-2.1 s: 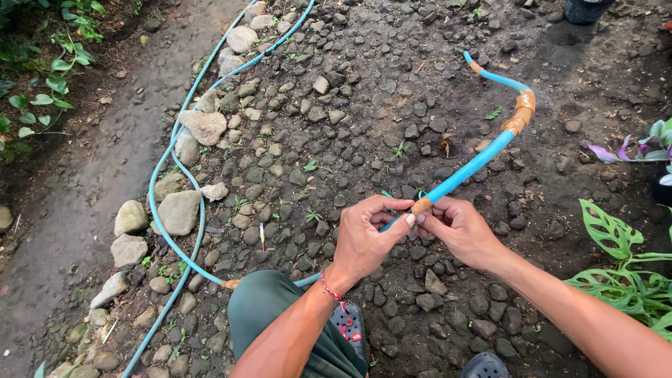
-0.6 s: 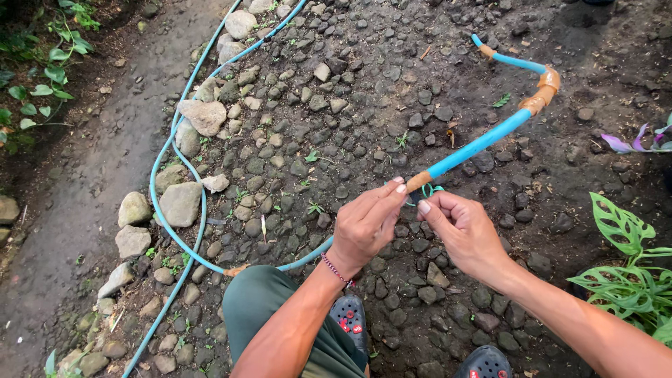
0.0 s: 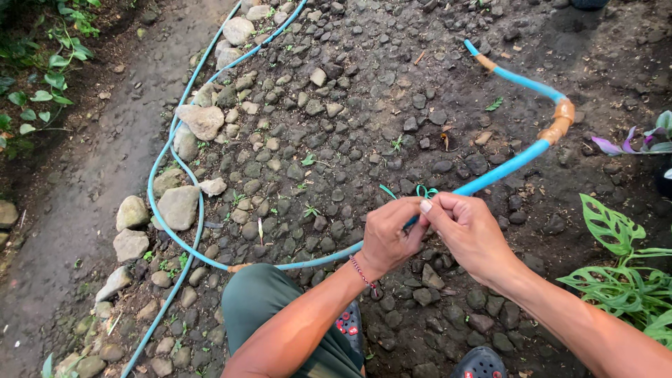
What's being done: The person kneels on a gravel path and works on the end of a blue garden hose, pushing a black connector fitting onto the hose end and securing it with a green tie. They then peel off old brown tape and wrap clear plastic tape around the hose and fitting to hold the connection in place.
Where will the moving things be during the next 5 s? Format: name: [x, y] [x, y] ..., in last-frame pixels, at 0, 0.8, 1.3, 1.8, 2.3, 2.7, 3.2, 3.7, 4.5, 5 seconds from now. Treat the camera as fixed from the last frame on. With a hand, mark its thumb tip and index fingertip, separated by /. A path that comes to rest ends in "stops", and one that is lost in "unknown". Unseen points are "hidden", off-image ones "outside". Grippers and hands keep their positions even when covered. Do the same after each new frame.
blue garden hose: [467, 190] [466, 204] [459, 199] [446, 193] [450, 202] [473, 219] [414, 185] [468, 204] [487, 200] [427, 200]
black rubber strip: [417, 208] [434, 211] [431, 204] [409, 203] [416, 260] [424, 214] [402, 215] [392, 234] [453, 248] [403, 218]
strip of brown tape: [561, 121] [543, 153] [539, 143] [530, 131] [532, 134] [569, 142] [535, 124] [557, 168] [568, 167] [556, 137]
left hand: [425, 216]/[425, 206] [426, 220]/[422, 222] [420, 213]/[414, 216] [408, 211]/[405, 212] [411, 220]/[407, 221] [429, 249]/[426, 236] [378, 214]/[372, 190] [412, 227]/[408, 224] [415, 227]/[417, 220] [401, 209]/[399, 214]
right hand: [425, 205]/[425, 227] [439, 226]/[431, 206] [430, 230]/[424, 219] [434, 261]/[421, 251] [405, 217]/[397, 200] [407, 188]/[402, 181] [419, 236]/[416, 235] [413, 215]/[416, 236] [398, 198]/[399, 219] [428, 197]/[439, 240]

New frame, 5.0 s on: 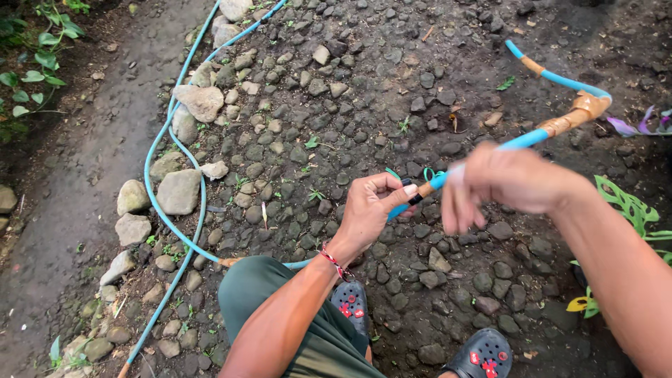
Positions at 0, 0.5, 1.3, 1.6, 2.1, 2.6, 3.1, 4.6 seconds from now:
blue garden hose: [439, 181] [454, 194] [443, 160] [478, 176] [433, 166] [418, 178] [429, 184] [434, 192]
black rubber strip: [414, 198] [423, 210] [412, 178] [412, 194] [411, 223] [388, 201] [398, 206] [402, 212]
strip of brown tape: [580, 112] [583, 135] [578, 114] [596, 135] [552, 112] [546, 113] [557, 120] [558, 132]
left hand: [412, 190]/[409, 195] [421, 198]/[415, 207] [414, 185]/[418, 165] [430, 200]/[430, 193] [388, 190]/[385, 194] [387, 186]/[389, 193] [397, 192]/[399, 197] [408, 194]/[406, 202]
right hand: [443, 176]/[453, 220] [416, 195]/[399, 171] [445, 200]/[441, 211] [434, 185]/[432, 202] [392, 183]/[387, 196] [424, 212]/[418, 207] [406, 193]/[396, 187] [423, 203]/[409, 170]

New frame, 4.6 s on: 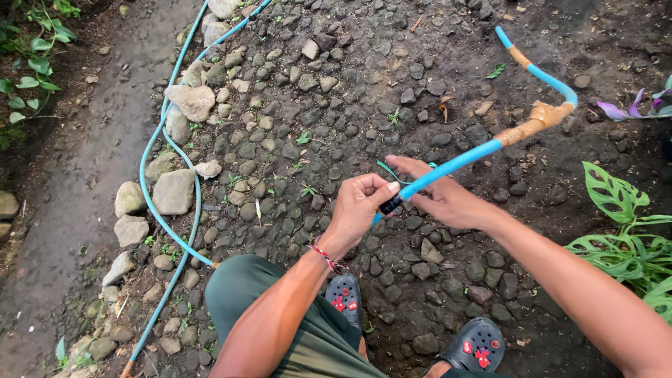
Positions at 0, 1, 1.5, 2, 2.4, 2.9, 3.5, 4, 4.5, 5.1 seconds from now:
blue garden hose: [420, 184] [445, 172] [415, 172] [422, 187] [394, 167] [405, 180] [388, 159] [388, 158] [400, 184] [400, 171]
black rubber strip: [390, 205] [397, 200] [389, 187] [394, 207] [377, 194] [384, 210] [368, 193] [360, 179] [369, 207] [366, 207]
strip of brown tape: [540, 119] [553, 123] [531, 104] [529, 110] [482, 50] [491, 66] [473, 38] [492, 60] [502, 97] [504, 84]
left hand: [395, 187]/[394, 195] [405, 203]/[405, 189] [389, 182]/[386, 192] [395, 193]/[400, 197] [377, 190]/[380, 182] [384, 189]/[385, 199] [358, 192]/[361, 177] [365, 185]/[359, 180] [378, 216]/[352, 182] [382, 204]/[380, 191]
right hand: [409, 195]/[395, 163] [408, 190]/[418, 211] [420, 191]/[411, 212] [384, 191]/[372, 176] [390, 187]/[380, 180] [388, 182]/[376, 164] [370, 175]/[364, 165] [389, 195]/[369, 176] [393, 184]/[394, 174] [387, 205]/[393, 208]

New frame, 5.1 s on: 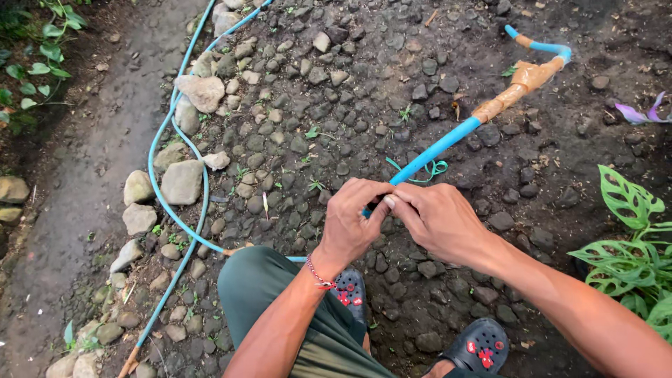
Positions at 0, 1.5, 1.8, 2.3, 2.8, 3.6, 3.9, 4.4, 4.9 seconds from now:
blue garden hose: [412, 168] [419, 164] [417, 161] [425, 136] [320, 226] [383, 150] [390, 164] [347, 223] [365, 241]
black rubber strip: [376, 204] [387, 191] [389, 181] [357, 192] [326, 203] [351, 241] [354, 249] [345, 236] [362, 257]
strip of brown tape: [523, 83] [527, 96] [527, 99] [519, 84] [435, 57] [435, 73] [447, 92] [436, 97] [446, 107]
left hand: [392, 201]/[390, 188] [373, 191]/[399, 160] [382, 188]/[404, 181] [384, 171]/[385, 156] [412, 104]/[382, 68] [404, 132]/[401, 98] [410, 153]/[410, 121] [391, 145]/[395, 130] [413, 170]/[418, 145]
right hand: [397, 202]/[402, 205] [398, 183]/[391, 180] [395, 182]/[391, 176] [399, 147]/[390, 161] [332, 179]/[337, 165] [463, 78]/[465, 92] [437, 106]/[470, 76] [433, 116]/[435, 114] [444, 123]/[434, 112]

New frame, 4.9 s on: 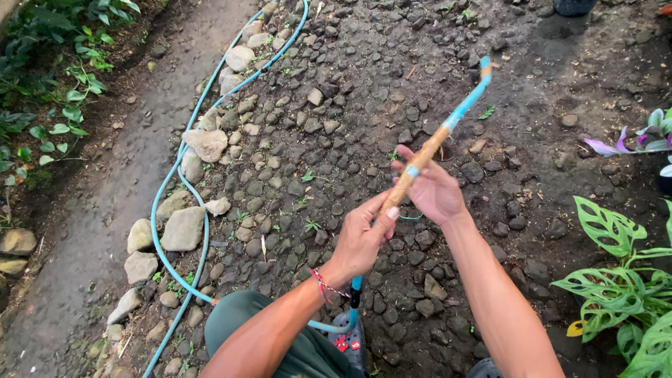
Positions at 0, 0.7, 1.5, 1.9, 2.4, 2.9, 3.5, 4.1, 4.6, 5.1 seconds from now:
blue garden hose: [357, 281] [340, 268] [371, 234] [322, 278] [330, 289] [337, 286] [364, 292] [394, 301] [383, 298] [383, 295]
black rubber strip: [355, 298] [339, 280] [336, 300] [321, 293] [323, 346] [331, 347] [361, 342] [382, 341] [372, 350] [367, 344]
strip of brown tape: [426, 152] [422, 138] [456, 190] [418, 185] [380, 214] [373, 190] [387, 171] [368, 178] [360, 180] [442, 191]
left hand: [397, 211]/[402, 188] [371, 188]/[371, 172] [395, 229]/[403, 206] [358, 206]/[371, 190] [372, 199]/[362, 175] [361, 190]/[372, 202] [377, 204]/[391, 217] [380, 189]/[392, 188] [382, 191]/[382, 184] [392, 210]/[394, 203]
right hand: [426, 166]/[416, 157] [436, 148]/[420, 146] [434, 170]/[425, 149] [421, 156]/[411, 140] [374, 181]/[373, 177] [372, 178]/[379, 169] [382, 184]/[378, 186] [399, 192]/[390, 181] [387, 211]/[382, 187] [411, 180]/[402, 178]

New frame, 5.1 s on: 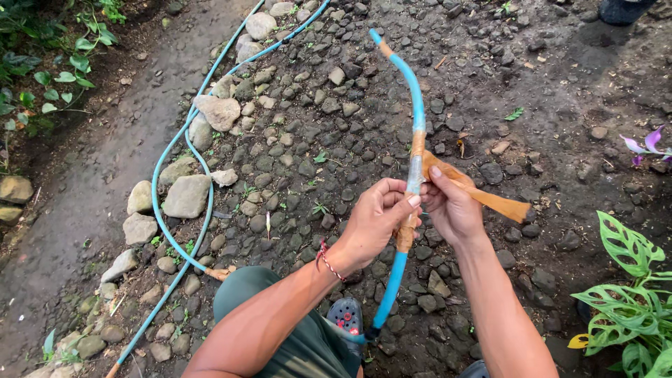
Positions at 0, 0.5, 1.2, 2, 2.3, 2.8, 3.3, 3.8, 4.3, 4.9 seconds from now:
blue garden hose: [393, 286] [412, 316] [407, 307] [378, 293] [384, 308] [371, 291] [359, 270] [395, 289] [404, 280] [405, 285]
black rubber strip: [372, 333] [375, 363] [377, 359] [360, 341] [364, 346] [359, 327] [349, 321] [373, 335] [377, 325] [378, 328]
strip of brown tape: [467, 187] [417, 176] [431, 164] [428, 164] [438, 185] [425, 147] [528, 135] [487, 192] stops
left hand: [413, 199]/[414, 193] [443, 238]/[415, 186] [441, 232]/[424, 189] [417, 207]/[419, 192] [439, 229]/[429, 203] [414, 206]/[414, 187] [382, 195]/[383, 185] [406, 217]/[406, 215] [421, 242]/[423, 223] [424, 235]/[428, 241]
right hand: [434, 172]/[424, 168] [398, 201]/[395, 202] [446, 181]/[445, 177] [439, 177]/[445, 167] [451, 162]/[468, 145] [451, 154]/[442, 153] [518, 170]/[512, 167] [417, 174]/[395, 191] [442, 167]/[416, 196] [433, 189]/[428, 206]

